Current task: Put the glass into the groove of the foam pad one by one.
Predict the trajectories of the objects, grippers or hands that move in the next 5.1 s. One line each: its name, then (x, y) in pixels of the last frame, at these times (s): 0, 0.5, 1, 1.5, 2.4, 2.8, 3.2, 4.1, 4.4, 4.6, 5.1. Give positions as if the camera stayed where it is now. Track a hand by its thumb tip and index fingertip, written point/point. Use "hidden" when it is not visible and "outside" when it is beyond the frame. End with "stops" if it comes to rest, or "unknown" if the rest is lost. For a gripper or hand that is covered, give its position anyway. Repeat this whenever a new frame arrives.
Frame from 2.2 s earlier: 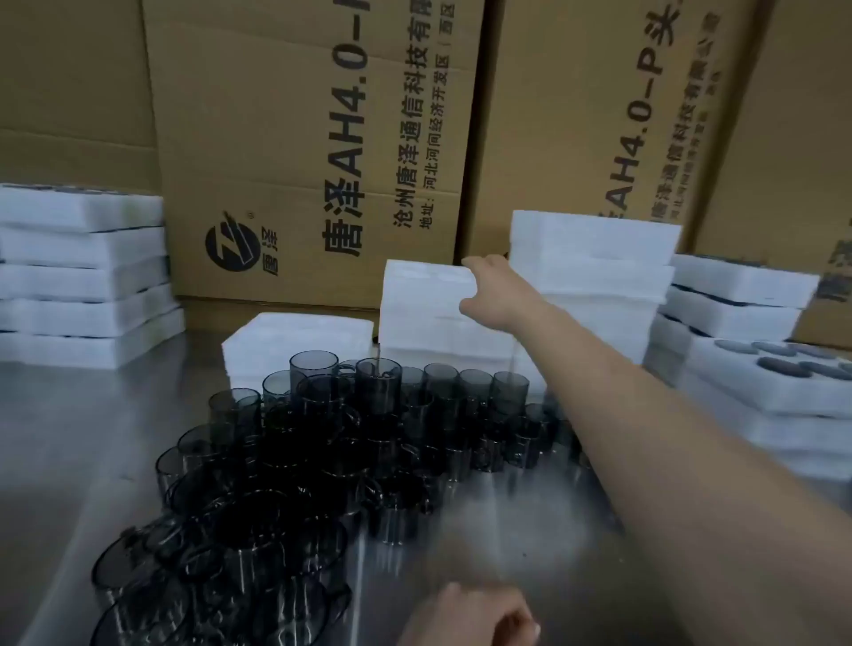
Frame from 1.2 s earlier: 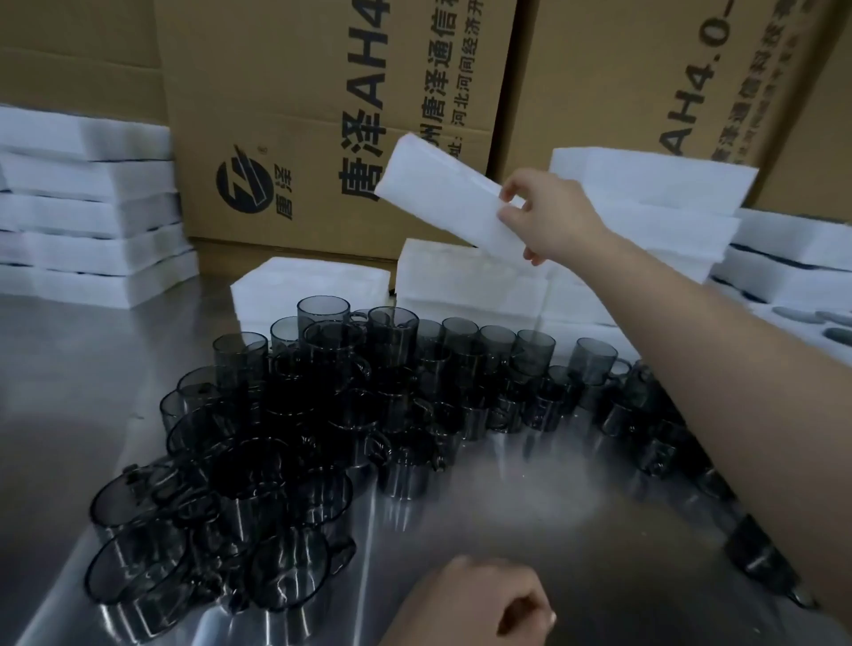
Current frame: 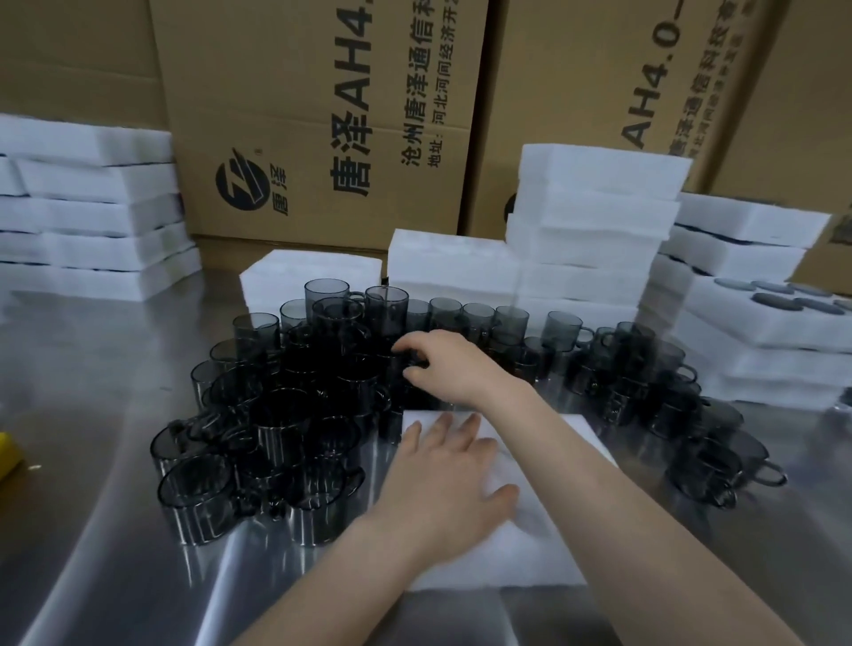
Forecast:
white foam pad with grooves: (503, 499) (493, 497) (493, 528) stops
smoky glass mug: (386, 310) (399, 306) (483, 346) (483, 390) (462, 380) (481, 394) (468, 369) (481, 384) (473, 384) (472, 376) (464, 387)
left hand: (509, 481)/(496, 431) (512, 470)/(499, 420) (512, 374)/(478, 322) (496, 428)/(496, 373) (493, 412)/(462, 377) (513, 436)/(486, 385) (491, 414)/(467, 353) (508, 423)/(494, 357) (496, 411)/(490, 350) (484, 408)/(473, 352) (462, 417)/(487, 349)
right hand: (406, 370)/(391, 346) (404, 306)/(406, 304) (490, 361)/(503, 333) (473, 371)/(507, 377) (474, 398)/(465, 366) (484, 360)/(502, 375) (491, 390)/(485, 360) (472, 395)/(499, 364) (494, 366)/(502, 363) (498, 362)/(489, 347) (492, 372)/(508, 402)

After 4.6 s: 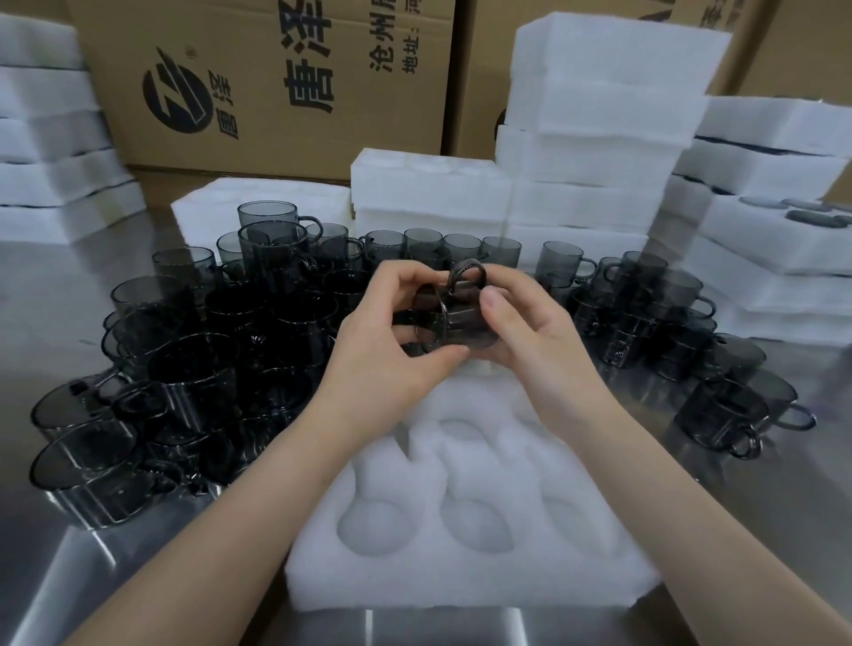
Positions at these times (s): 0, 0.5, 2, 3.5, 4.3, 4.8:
smoky glass mug: (450, 314) (441, 328) (465, 325) (477, 320) (485, 318) (456, 309)
left hand: (462, 351)/(446, 279) (435, 363)/(466, 276) (501, 360)/(466, 274) (442, 357)/(465, 268) (499, 374)/(451, 263) (481, 358)/(468, 272)
right hand: (479, 293)/(467, 272) (473, 306)/(492, 343) (455, 311)/(452, 287) (502, 274)/(443, 291) (518, 284)/(501, 282) (473, 313)/(470, 272)

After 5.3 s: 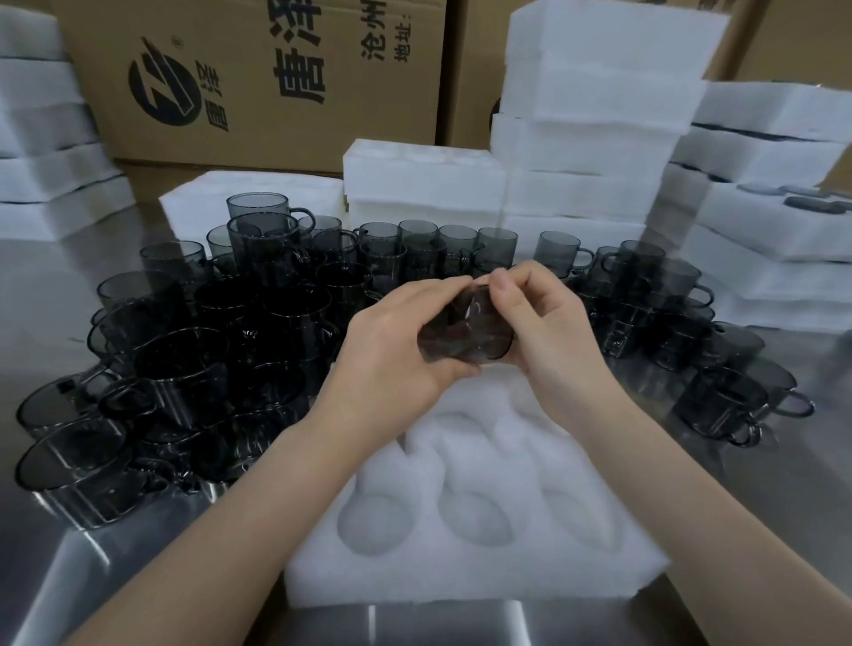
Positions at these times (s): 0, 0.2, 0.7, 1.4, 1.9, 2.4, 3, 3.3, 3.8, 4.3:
smoky glass mug: (466, 325) (448, 305) (461, 305) (453, 321) (384, 382) (386, 392) (389, 398) (389, 408) (397, 408) (397, 408)
left hand: (474, 371)/(468, 277) (473, 353)/(453, 265) (490, 353)/(463, 275) (373, 345)/(436, 286) (363, 295)/(407, 296) (375, 312)/(419, 326) (365, 298)/(414, 324) (367, 301)/(409, 326) (408, 332)/(424, 352) (442, 393)/(415, 398)
right hand: (487, 277)/(484, 299) (475, 304)/(456, 268) (509, 262)/(471, 257) (471, 308)/(460, 261) (371, 392)/(346, 333) (368, 413)/(347, 352) (371, 408)/(346, 384) (370, 420)/(341, 384) (452, 313)/(447, 341) (277, 254)/(284, 234)

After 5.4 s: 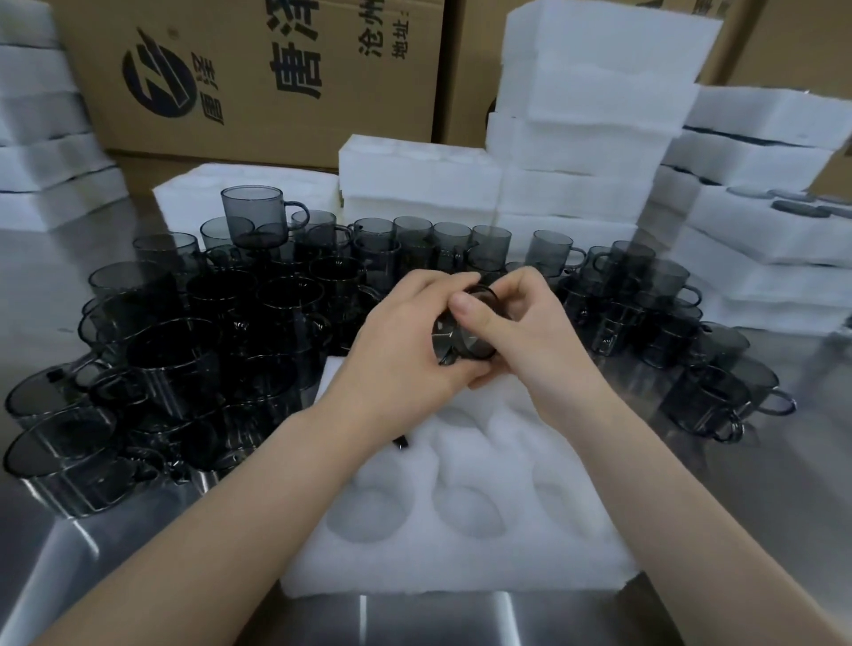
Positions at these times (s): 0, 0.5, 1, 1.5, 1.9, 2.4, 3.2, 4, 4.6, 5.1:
smoky glass mug: (466, 326) (442, 287) (473, 330) (449, 300) (464, 340) (449, 315) (433, 291) (450, 308) (477, 306) (483, 306)
left hand: (482, 363)/(475, 272) (480, 322)/(445, 241) (492, 373)/(485, 283) (453, 346)/(440, 266) (489, 388)/(486, 289) (475, 356)/(467, 288) (464, 329)/(436, 239) (454, 307)/(445, 257) (486, 350)/(480, 256) (477, 352)/(479, 268)
right hand: (443, 301)/(484, 303) (482, 297)/(459, 261) (451, 290)/(497, 300) (485, 285)/(448, 261) (460, 301)/(491, 302) (468, 332)/(458, 282) (481, 284)/(476, 330) (517, 257)/(489, 337) (493, 271)/(471, 245) (517, 256)/(465, 262)

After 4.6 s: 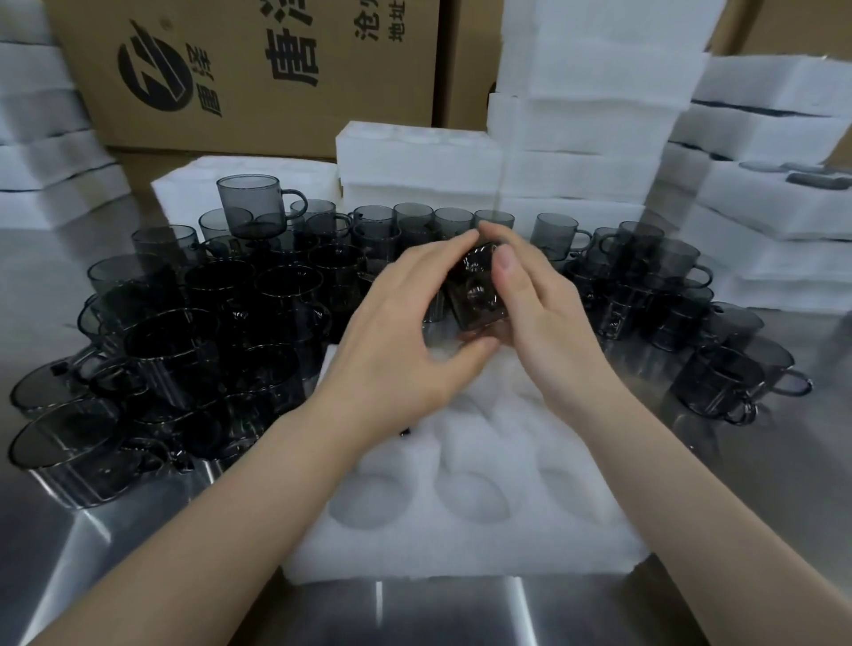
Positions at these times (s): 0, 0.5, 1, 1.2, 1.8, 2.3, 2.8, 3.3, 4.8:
smoky glass mug: (477, 288) (483, 287) (486, 299) (496, 303) (472, 306) (501, 339) (453, 286) (468, 367) (465, 387)
left hand: (488, 333)/(479, 237) (479, 335)/(477, 248) (489, 348)/(474, 250) (481, 348)/(479, 251) (493, 343)/(474, 232) (490, 376)/(522, 295) (433, 252)/(443, 304) (397, 258)/(419, 305) (477, 378)/(486, 349)
right hand: (493, 252)/(470, 227) (517, 235)/(464, 244) (508, 245)/(464, 246) (510, 247)/(456, 263) (475, 282)/(447, 247) (480, 274)/(459, 258) (451, 311)/(458, 224) (433, 356)/(454, 332) (600, 309)/(616, 306)

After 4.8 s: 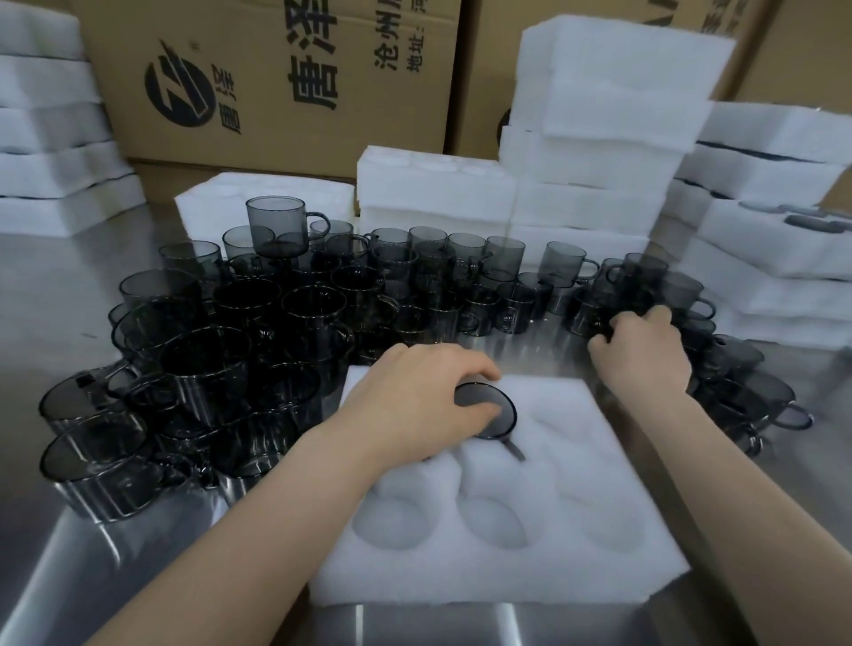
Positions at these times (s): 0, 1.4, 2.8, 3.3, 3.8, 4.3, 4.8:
smoky glass mug: (630, 336) (474, 332) (468, 319) (489, 353) (481, 335) (479, 321) (463, 309)
left hand: (495, 404)/(502, 375) (483, 358)/(472, 293) (503, 354)/(460, 286) (481, 382)/(492, 310) (498, 376)/(485, 300) (499, 357)/(475, 290) (471, 316)/(456, 288)
right hand: (608, 338)/(623, 335) (461, 336)/(480, 275) (520, 283)/(476, 283) (482, 346)/(506, 322) (501, 338)/(474, 294) (522, 284)/(499, 311) (509, 306)/(489, 338)

